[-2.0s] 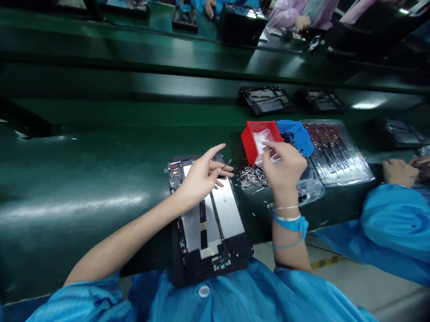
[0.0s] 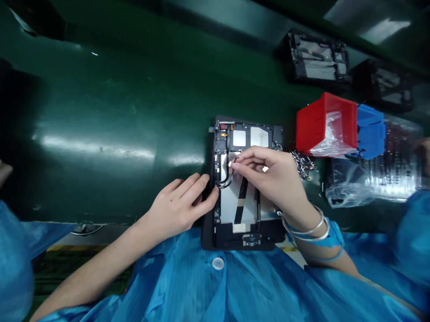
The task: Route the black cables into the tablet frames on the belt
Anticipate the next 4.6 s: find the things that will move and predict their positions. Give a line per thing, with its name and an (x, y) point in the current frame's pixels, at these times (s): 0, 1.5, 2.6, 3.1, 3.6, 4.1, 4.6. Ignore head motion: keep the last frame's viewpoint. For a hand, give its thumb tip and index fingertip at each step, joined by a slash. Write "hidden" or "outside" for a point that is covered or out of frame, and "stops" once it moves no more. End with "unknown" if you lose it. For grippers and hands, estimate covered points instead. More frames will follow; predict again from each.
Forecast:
black tablet frame with silver panel: (246, 184) (246, 184) hidden outside stops
thin black cable: (229, 177) (229, 161) hidden hidden hidden hidden hidden
thin black cable: hidden hidden hidden hidden (246, 157) (287, 159) (299, 158)
left hand: (200, 197)/(217, 190) (227, 200)/(231, 177) unknown
right hand: (231, 164)/(234, 167) (253, 155)/(250, 146) (293, 164)/(286, 165) (258, 166)/(255, 173) (249, 160)/(249, 163) (292, 166)/(287, 170) (313, 156)/(294, 157)

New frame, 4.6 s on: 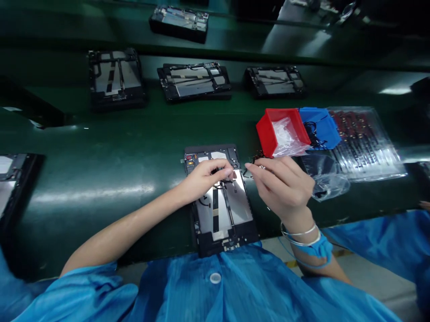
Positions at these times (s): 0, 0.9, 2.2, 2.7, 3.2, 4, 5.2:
black tablet frame with silver panel: (195, 81) (195, 81) (195, 81) hidden hidden (205, 181) (226, 199)
thin black cable: (245, 172) (250, 158) (286, 144) (293, 142) (300, 146) (317, 149) (198, 194)
left hand: (235, 170)/(234, 181) (236, 167)/(244, 168) (239, 182)/(244, 179) unknown
right hand: (253, 168)/(242, 171) (264, 156)/(258, 156) (280, 142)/(273, 140) (282, 142)/(275, 141) (286, 143)/(279, 141) (295, 144)/(293, 144) (197, 187)/(199, 185)

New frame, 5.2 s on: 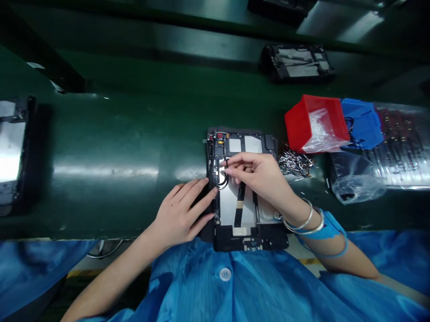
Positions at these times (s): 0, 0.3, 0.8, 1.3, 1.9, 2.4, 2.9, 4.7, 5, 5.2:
black tablet frame with silver panel: (246, 190) (246, 190) (246, 190) (246, 190) (246, 190) (246, 190) (246, 190) (151, 54) (135, 23) (135, 23)
thin black cable: (226, 176) (227, 174) (228, 173) (227, 172) (232, 172) (229, 166) (227, 164) hidden hidden hidden
left hand: (211, 210)/(216, 191) (214, 207)/(216, 191) (220, 212)/(225, 186) (223, 213)/(227, 188) (217, 181)/(234, 158) (224, 205)/(228, 180) (225, 207)/(228, 181) (120, 72)/(109, 67) (113, 55)/(90, 36) (155, 78)/(144, 54)
right hand: (223, 169)/(224, 168) (228, 167)/(229, 168) (228, 166)/(228, 167) (227, 165)/(226, 167) (284, 176)/(278, 173) (228, 156)/(226, 155) (230, 153)/(234, 158) (263, 165)/(259, 169) (255, 162)/(249, 168) (247, 161)/(244, 167)

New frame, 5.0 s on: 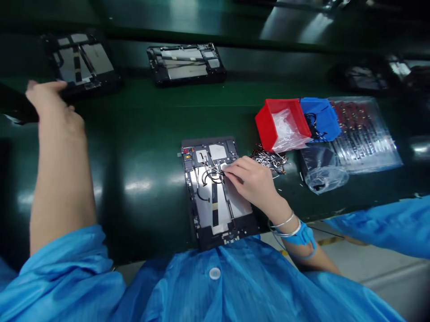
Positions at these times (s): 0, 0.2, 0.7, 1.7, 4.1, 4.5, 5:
black tablet frame with silver panel: (186, 63) (186, 63) (186, 63) (186, 63) (170, 61) (205, 86) (218, 200)
thin black cable: hidden (214, 175) (229, 177) (241, 163) hidden hidden (252, 169)
left hand: (70, 83)/(41, 66) (119, 100)/(103, 78) (226, 157)/(236, 158) (234, 169)/(239, 167) (146, 61)/(153, 72) (189, 121)/(191, 118) (206, 249)/(204, 238)
right hand: (227, 170)/(225, 176) (221, 170)/(219, 176) (231, 176)/(234, 179) (249, 160)/(238, 160) (268, 140)/(272, 138) (303, 137)/(309, 135) (251, 170)/(260, 170)

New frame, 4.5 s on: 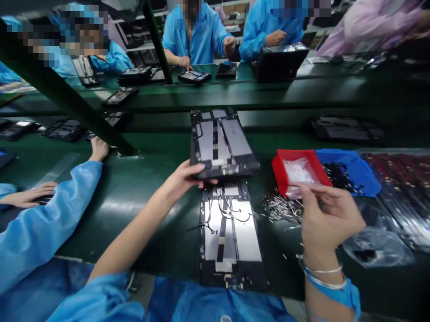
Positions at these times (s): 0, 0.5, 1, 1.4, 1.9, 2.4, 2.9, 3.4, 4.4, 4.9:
black tablet frame with silver panel: (221, 143) (225, 232) (223, 223) (223, 223) (223, 223) (223, 223) (223, 223) (223, 223) (200, 129) (184, 130)
thin black cable: hidden (246, 204) (198, 215) (199, 217) (201, 214) (201, 212) (201, 204) (200, 211) hidden hidden
thin black cable: hidden hidden hidden hidden hidden hidden hidden hidden (199, 227) (243, 203)
left hand: (207, 164)/(210, 162) (204, 274)/(208, 270) (186, 239)/(191, 228) (189, 244)/(194, 231) (195, 247)/(200, 229) (197, 247)/(202, 227) (198, 240)/(204, 221) (183, 229)/(185, 210) (192, 130)/(185, 129) (216, 160)/(222, 164)
right hand: (297, 185)/(302, 184) (245, 204)/(255, 206) (196, 211)/(200, 209) (198, 210)/(200, 210) (200, 204)/(204, 207) (201, 204)/(203, 207) (208, 201)/(207, 194) (251, 217)/(254, 204) (208, 226)/(210, 228) (247, 199)/(242, 202)

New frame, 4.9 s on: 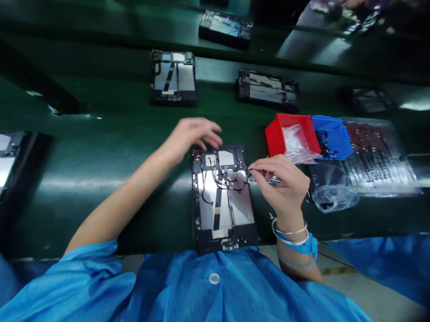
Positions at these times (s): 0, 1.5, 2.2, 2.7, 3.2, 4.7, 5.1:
black tablet frame with silver panel: (267, 89) (267, 89) (267, 89) hidden hidden (229, 192) (229, 192)
thin black cable: (249, 174) (247, 160) (252, 159) (320, 150) (336, 146) (219, 190) (210, 181)
left hand: (214, 121)/(219, 128) (250, 166)/(249, 165) (253, 165)/(245, 169) unknown
right hand: (253, 169)/(249, 173) (250, 163)/(246, 162) (267, 158)/(258, 154) (319, 145)/(316, 140) (327, 148)/(323, 150) (215, 187)/(219, 183) (208, 174)/(210, 171)

